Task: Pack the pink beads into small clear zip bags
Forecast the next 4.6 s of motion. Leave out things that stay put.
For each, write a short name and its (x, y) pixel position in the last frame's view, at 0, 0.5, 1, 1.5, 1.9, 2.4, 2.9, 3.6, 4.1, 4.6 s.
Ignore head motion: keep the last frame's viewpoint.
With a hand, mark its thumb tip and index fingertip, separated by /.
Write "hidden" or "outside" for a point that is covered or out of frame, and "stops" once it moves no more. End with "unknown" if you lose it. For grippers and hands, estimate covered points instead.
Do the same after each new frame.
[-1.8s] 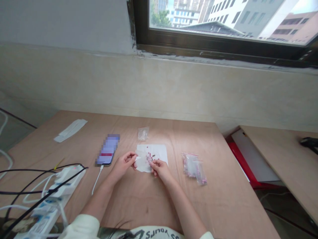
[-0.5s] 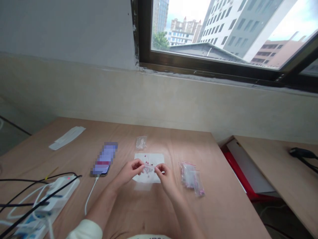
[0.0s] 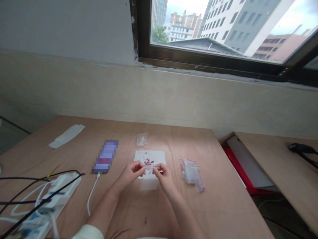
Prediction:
small clear zip bag: (149, 180) (152, 178) (147, 181) (150, 180) (147, 172) (141, 145) (142, 138) stops
small clear zip bag: (199, 179) (199, 179) (199, 179) (199, 179) (199, 179) (199, 179) (199, 178) (203, 180) (158, 176) (152, 182)
left hand: (147, 168)/(144, 172) (153, 168)/(150, 172) (147, 170)/(145, 174) (146, 170)/(145, 174) (144, 163)/(145, 166) (140, 154)/(138, 153) (138, 143)/(134, 139) (146, 168)/(147, 170) (155, 171)/(152, 176) (155, 180)/(149, 185)
right hand: (154, 168)/(154, 171) (152, 166)/(155, 170) (154, 169)/(156, 174) (156, 168)/(157, 174) (152, 172)/(154, 175) (171, 160)/(172, 159) (196, 176)/(198, 176) (206, 175)/(205, 177) (162, 175)/(157, 180) (153, 174)/(155, 182)

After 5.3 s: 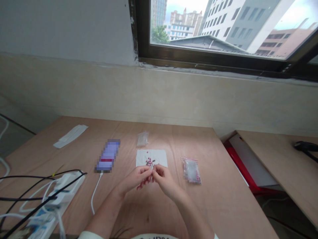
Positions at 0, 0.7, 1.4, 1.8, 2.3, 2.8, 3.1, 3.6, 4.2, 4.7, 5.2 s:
small clear zip bag: (152, 175) (153, 173) (157, 171) (157, 169) (147, 168) (142, 167) (143, 167) (144, 166) (145, 166) stops
left hand: (154, 171)/(150, 179) (155, 169)/(152, 177) (153, 175)/(150, 181) (147, 166)/(147, 172) (141, 166)/(139, 169) (138, 164)/(136, 166) (138, 164)/(136, 167) (138, 165)/(136, 168) (141, 164)/(139, 167) (143, 162)/(141, 165) (140, 165)/(140, 166)
right hand: (152, 171)/(154, 177) (153, 169)/(155, 175) (156, 174)/(155, 174) (158, 168)/(156, 169) (155, 165)/(157, 167) (150, 167)/(151, 168) stops

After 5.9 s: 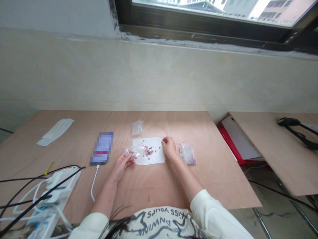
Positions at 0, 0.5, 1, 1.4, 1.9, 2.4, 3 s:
small clear zip bag: (135, 153) (136, 153) (146, 155) (150, 167) (150, 166) (149, 169) (152, 165)
left hand: (133, 154)/(133, 153) (136, 158)/(135, 156) (147, 162)/(146, 157) (145, 155)/(143, 157) (146, 155)/(144, 159) (145, 156)/(146, 160) (145, 154)/(145, 158)
right hand: (164, 141)/(163, 141) (157, 143)/(156, 143) (157, 148)/(158, 152) (157, 154)/(157, 157) (154, 152)/(155, 156) (152, 155)/(153, 157) (149, 151)/(153, 154)

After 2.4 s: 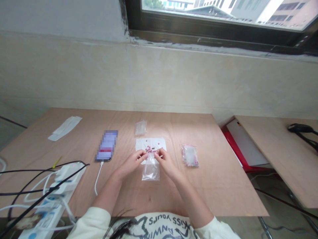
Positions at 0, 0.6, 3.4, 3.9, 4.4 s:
small clear zip bag: (151, 168) (154, 164) (139, 127) stops
white tissue strips: (65, 128) (65, 128) (59, 124) hidden hidden
left hand: (148, 155)/(148, 159) (148, 153)/(148, 157) (48, 130)/(43, 129) unknown
right hand: (154, 154)/(155, 157) (152, 150)/(155, 153) (174, 156)/(176, 157) (175, 157)/(177, 158) (166, 155)/(168, 155)

